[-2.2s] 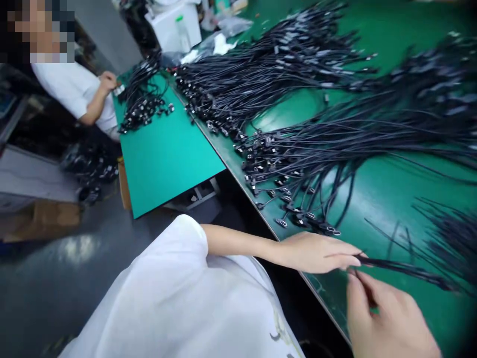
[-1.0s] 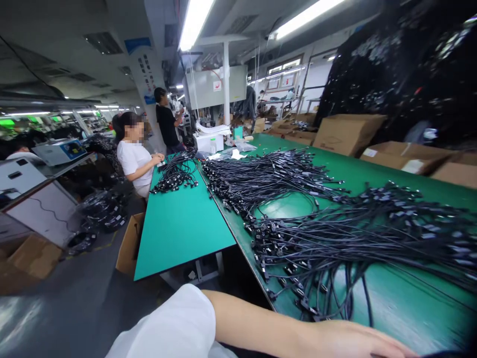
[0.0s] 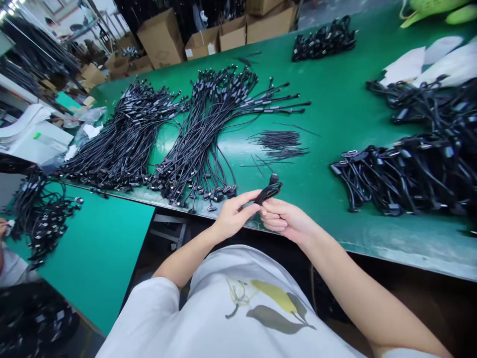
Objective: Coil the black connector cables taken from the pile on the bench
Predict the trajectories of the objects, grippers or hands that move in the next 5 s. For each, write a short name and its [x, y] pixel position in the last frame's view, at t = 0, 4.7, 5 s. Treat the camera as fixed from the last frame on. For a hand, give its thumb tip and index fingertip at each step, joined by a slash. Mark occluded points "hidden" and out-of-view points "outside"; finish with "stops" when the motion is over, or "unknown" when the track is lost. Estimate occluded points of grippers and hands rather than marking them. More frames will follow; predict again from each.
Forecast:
black connector cable: hidden [181, 145] [250, 183]
left hand: [260, 206]/[265, 193] [180, 173]/[185, 178] [233, 195]/[242, 199]

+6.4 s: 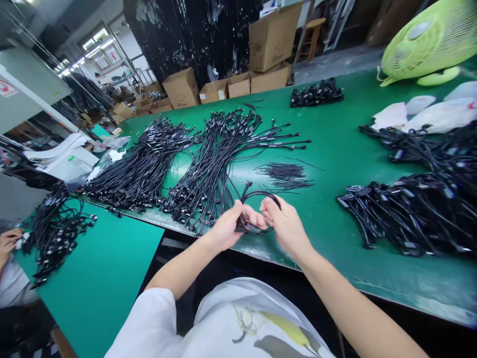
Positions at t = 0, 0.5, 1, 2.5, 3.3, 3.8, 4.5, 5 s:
black connector cable: [257, 204] [259, 217] [258, 221] [262, 229] [243, 216] [264, 258] [271, 252] [277, 242]
left hand: [240, 201]/[250, 224] [252, 213]/[250, 234] [256, 213]/[264, 226] [268, 235]/[267, 240] [253, 219]/[252, 217] [267, 258]/[257, 269] [271, 252]/[268, 265] [270, 254]/[264, 260]
right hand: [262, 197]/[261, 208] [262, 203]/[256, 208] [258, 198]/[258, 204] [273, 206]/[273, 202] [258, 233]/[253, 231] [266, 264]/[275, 264] [280, 253]/[265, 241] [282, 241]/[274, 227]

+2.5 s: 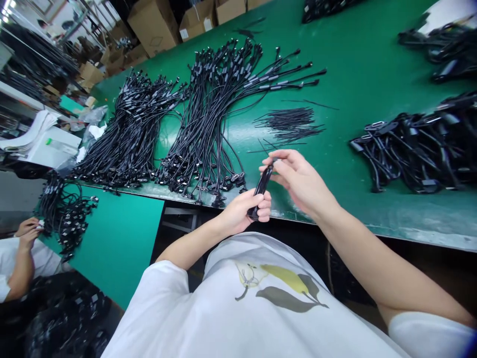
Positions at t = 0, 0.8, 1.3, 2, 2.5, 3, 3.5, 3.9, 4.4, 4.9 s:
black connector cable: [261, 189] [241, 178] [263, 217] [271, 210] [278, 199] [271, 209] [268, 211] [268, 207] [251, 187] [253, 188]
thin black twist tie: hidden hidden hidden hidden hidden hidden hidden hidden [297, 131] [320, 116]
left hand: [268, 195]/[266, 199] [251, 179]/[250, 178] [267, 217]/[256, 227] [271, 210]/[268, 222] [270, 212]/[264, 218] [264, 203]/[264, 216] [267, 211]/[264, 217] [269, 208]/[266, 220] [252, 193]/[252, 204] [252, 194]/[254, 205]
right hand: [273, 161]/[273, 157] [256, 194]/[251, 192] [266, 222]/[275, 221] [281, 210]/[264, 200] [283, 197]/[275, 184] [289, 203]/[269, 200] [277, 211]/[280, 215] [274, 209]/[278, 210] [306, 131]/[306, 132] [328, 110]/[329, 113]

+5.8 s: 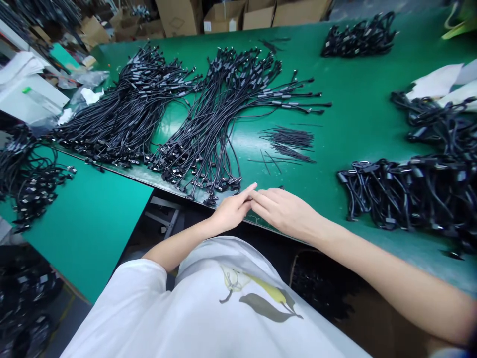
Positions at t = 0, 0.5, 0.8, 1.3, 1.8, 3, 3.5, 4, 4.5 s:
black connector cable: [252, 203] [254, 214] [259, 204] [273, 197] [262, 193] [280, 185] [274, 190] [271, 189] [274, 193]
left hand: [251, 203]/[256, 184] [253, 213]/[259, 193] [257, 209]/[260, 187] [261, 181]/[273, 192] [264, 192]/[273, 194] [267, 184]/[275, 170] [271, 188]/[283, 171] [266, 165]/[276, 179] [261, 164]/[275, 181]
right hand: [258, 208]/[253, 205] [262, 215]/[263, 221] [266, 204]/[266, 209] [269, 186]/[272, 199] [257, 201]/[260, 210] [291, 196]/[287, 183] [275, 196]/[275, 191] [277, 196]/[280, 194] [276, 200]/[274, 192]

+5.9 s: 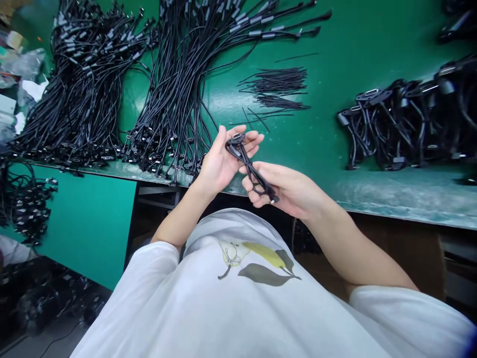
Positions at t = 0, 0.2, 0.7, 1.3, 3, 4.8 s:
black connector cable: [250, 169] [256, 164] [258, 161] [257, 160] hidden hidden
black connector cable: hidden hidden hidden hidden [194, 113] [117, 112]
left hand: [224, 128]/[243, 124] [237, 133]/[248, 122] [247, 139]/[249, 125] [248, 139]/[250, 129] [200, 138]/[201, 134] [134, 149]/[149, 128]
right hand: [252, 171]/[242, 173] [256, 167]/[246, 167] [257, 166]/[249, 161] [260, 167]/[255, 157] [270, 116]/[262, 107] [246, 108]/[237, 117]

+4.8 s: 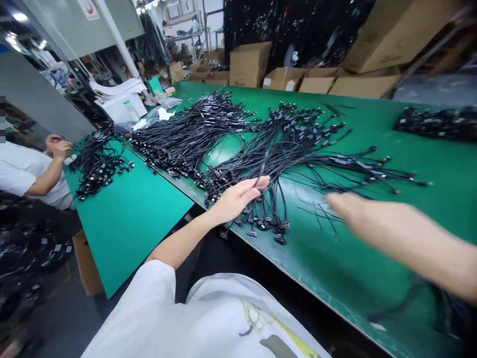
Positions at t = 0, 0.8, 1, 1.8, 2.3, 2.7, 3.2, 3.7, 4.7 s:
black connector cable: [264, 164] [314, 187] [299, 229] [303, 231] [318, 261] [324, 257] [320, 260] [314, 281] [303, 271]
left hand: [262, 191]/[271, 182] [233, 176]/[246, 169] [275, 201]/[284, 198] [294, 225]/[288, 242] [316, 252]/[315, 278] [332, 261]/[323, 275] [328, 261]/[307, 272] [325, 285]/[307, 293] [312, 275]/[296, 284]
right hand: [349, 209]/[331, 210] [403, 218]/[386, 209] [332, 260]/[330, 260] [325, 212]/[302, 215] [387, 209]/[328, 219] [378, 199]/[327, 218] [317, 270]/[305, 249] [318, 281]/[334, 291] [306, 280]/[305, 284]

